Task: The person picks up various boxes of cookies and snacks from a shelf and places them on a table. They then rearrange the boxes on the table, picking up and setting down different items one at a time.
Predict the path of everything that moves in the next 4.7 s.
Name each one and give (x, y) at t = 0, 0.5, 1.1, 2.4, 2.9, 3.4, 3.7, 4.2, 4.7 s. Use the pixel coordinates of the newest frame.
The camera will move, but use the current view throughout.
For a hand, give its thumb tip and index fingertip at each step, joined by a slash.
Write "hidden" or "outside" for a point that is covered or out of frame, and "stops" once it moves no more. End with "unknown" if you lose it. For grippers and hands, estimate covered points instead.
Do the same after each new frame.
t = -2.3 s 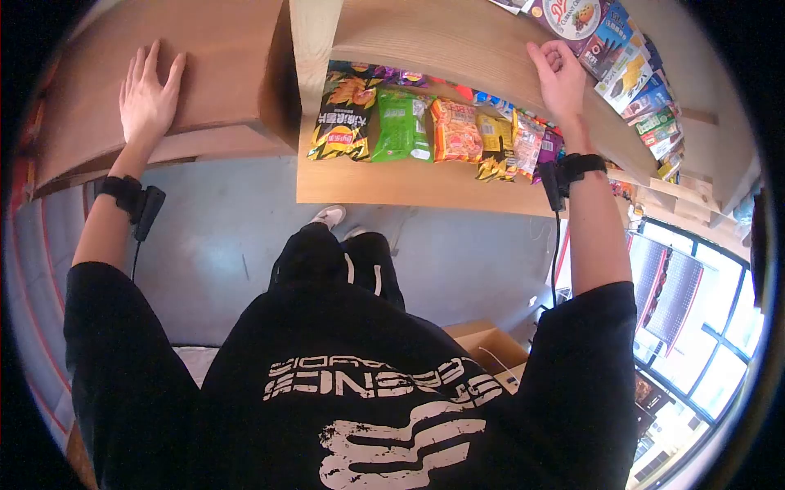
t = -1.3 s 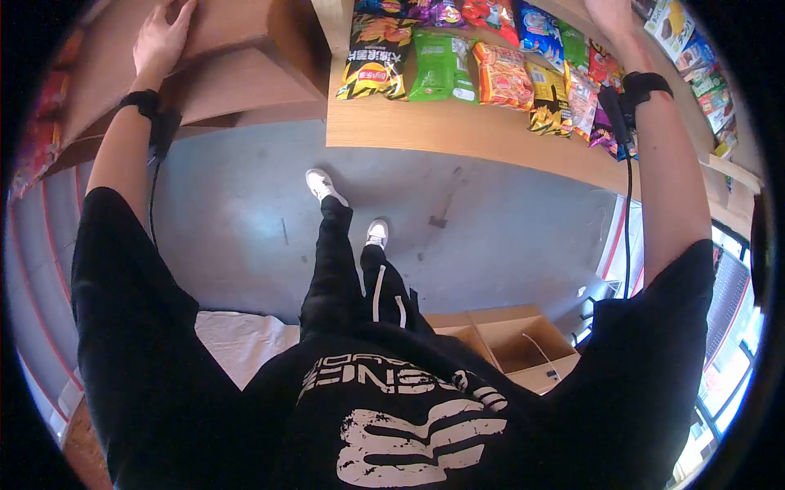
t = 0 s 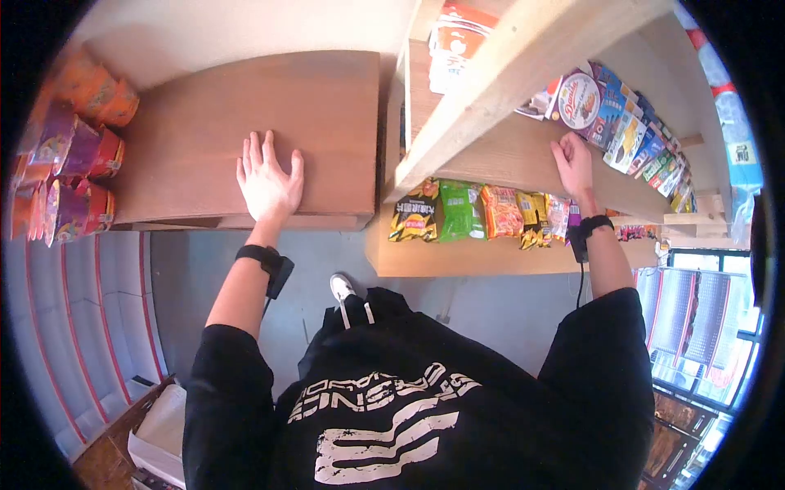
stack of orange wafer boxes: (464, 51) (464, 51) (464, 51) (501, 69) (515, 94) (523, 137) (521, 138) (548, 166) (425, 276)
left hand: (295, 152)/(265, 131) (294, 153)/(265, 132) (292, 155)/(264, 134) (297, 157)/(268, 135) (295, 158)/(268, 135) (296, 156)/(270, 135) (296, 156)/(269, 135) (294, 155)/(266, 134) (276, 158)/(257, 142)
right hand: (553, 142)/(564, 151) (554, 142)/(565, 152) (475, 49)/(497, 0) (481, 97)/(476, 29) (493, 117)/(498, 46) (506, 153)/(539, 84) (518, 166)/(544, 96) (545, 191)/(576, 140) (438, 299)/(444, 235)

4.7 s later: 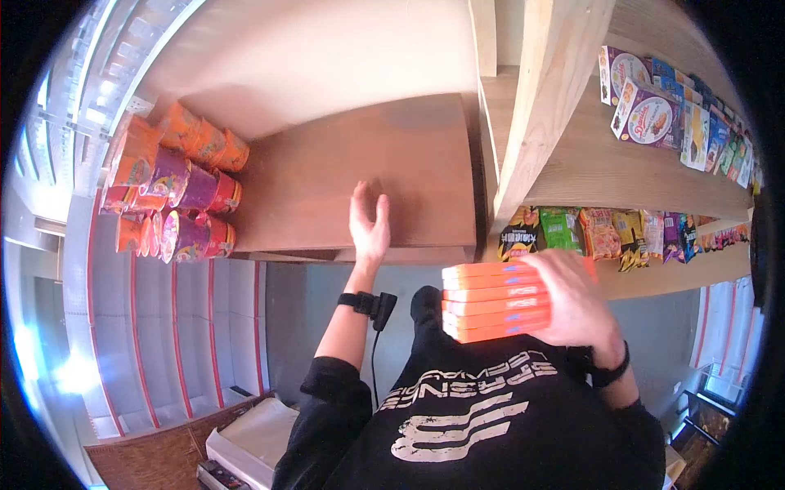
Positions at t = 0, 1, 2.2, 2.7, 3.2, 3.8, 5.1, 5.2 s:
stack of orange wafer boxes: (515, 296) (263, 204) (247, 154) (251, 148) (254, 145) (261, 139) stops
left hand: (383, 199)/(365, 185) (262, 212)/(251, 207) (268, 212)/(253, 208) (268, 213)/(255, 208) (268, 213)/(253, 207) (271, 210)/(256, 205) stops
right hand: (525, 317)/(527, 257) (309, 221)/(281, 177) (255, 155)/(254, 131) (257, 149)/(257, 119) (279, 134)/(298, 106) (285, 144)/(296, 123) (305, 159)/(330, 121) (295, 147)/(320, 108)

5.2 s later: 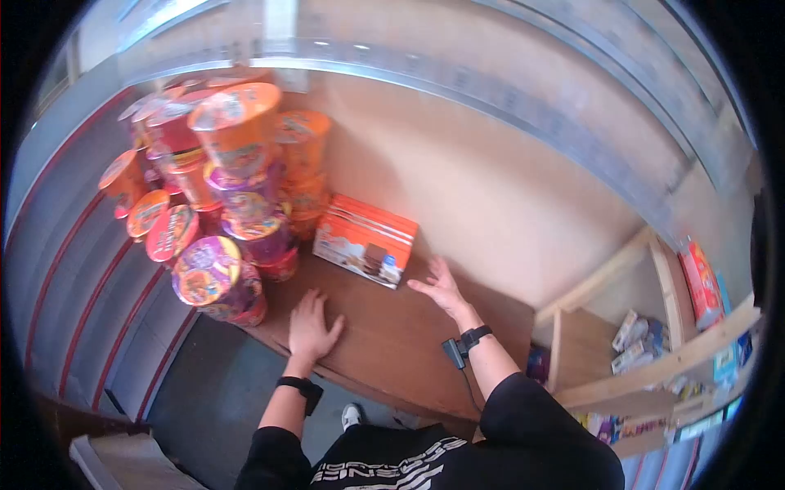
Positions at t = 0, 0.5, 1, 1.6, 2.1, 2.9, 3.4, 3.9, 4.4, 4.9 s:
stack of orange wafer boxes: (365, 240) (362, 240) (378, 262) (400, 320) (398, 313) (382, 315) (390, 315) (397, 313) (375, 244) (369, 236)
left hand: (340, 319)/(323, 296) (339, 319)/(320, 296) (338, 317)/(320, 294) (338, 319)/(329, 291) (336, 319)/(335, 290) (351, 336)/(324, 287) (360, 335)/(349, 276) (354, 291)/(356, 308) (343, 316)/(329, 294) unknown
right hand: (409, 283)/(435, 255) (390, 266)/(408, 236) (398, 298)/(424, 264) (419, 367)/(442, 327) (422, 345)/(439, 316) (417, 348)/(428, 311) (414, 360)/(422, 317) (443, 316)/(430, 314) (406, 242)/(397, 246) (390, 254)/(387, 254)

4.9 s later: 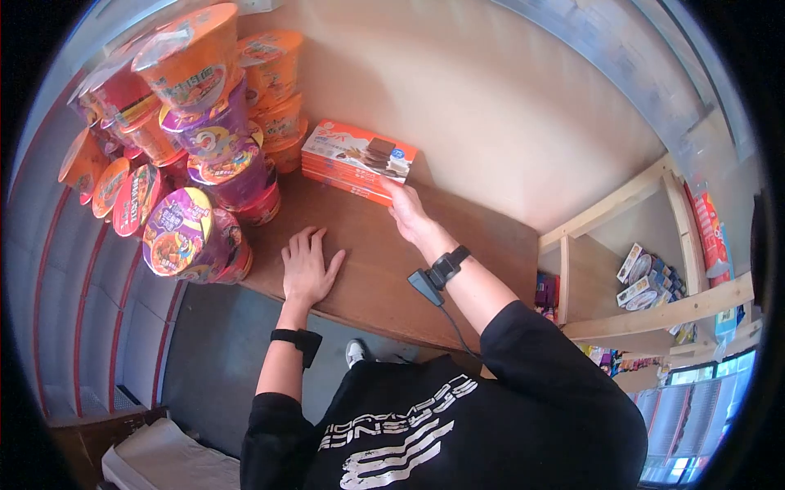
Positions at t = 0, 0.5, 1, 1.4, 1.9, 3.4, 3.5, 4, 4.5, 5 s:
pair of purple Danisa cookie boxes: (637, 277) (637, 277) (637, 277) (637, 277) (630, 286) (636, 305) (633, 320) (619, 339) (535, 361) (457, 317)
right hand: (384, 179)/(380, 179) (424, 248)/(419, 229) (536, 399)/(535, 364) (612, 363)/(622, 353) (638, 298)/(649, 275) (640, 324)/(654, 314) (633, 337)/(646, 327) (618, 352)/(628, 345) (536, 398)/(550, 353) (467, 348)/(480, 295)

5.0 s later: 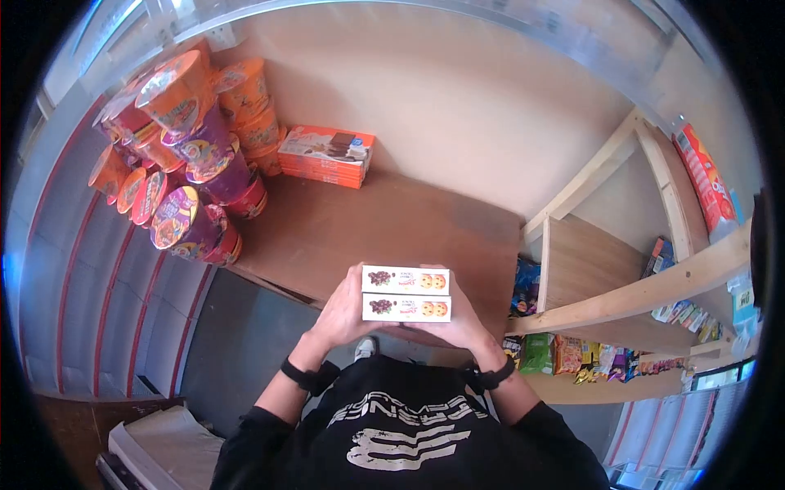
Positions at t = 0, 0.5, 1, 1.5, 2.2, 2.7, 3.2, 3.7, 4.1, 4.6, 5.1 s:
pair of purple Danisa cookie boxes: (406, 295) (400, 283) (405, 252) (361, 209) (330, 219) stops
left hand: (395, 325)/(370, 262) (373, 309)/(357, 268) (322, 233)/(325, 233) (305, 247)/(293, 220) (303, 249)/(298, 224) (298, 244)/(291, 217) (294, 243)/(288, 218) (295, 244)/(289, 220) (295, 242)/(289, 222) stops
right hand: (409, 325)/(425, 272) (399, 320)/(411, 277) (415, 276)/(416, 258) (374, 219)/(363, 214) (332, 229)/(350, 214) (337, 221)/(338, 226) (324, 225)/(340, 218) (322, 227)/(335, 222) (322, 231)/(351, 216) (326, 226)/(347, 217) (325, 226)/(338, 217)

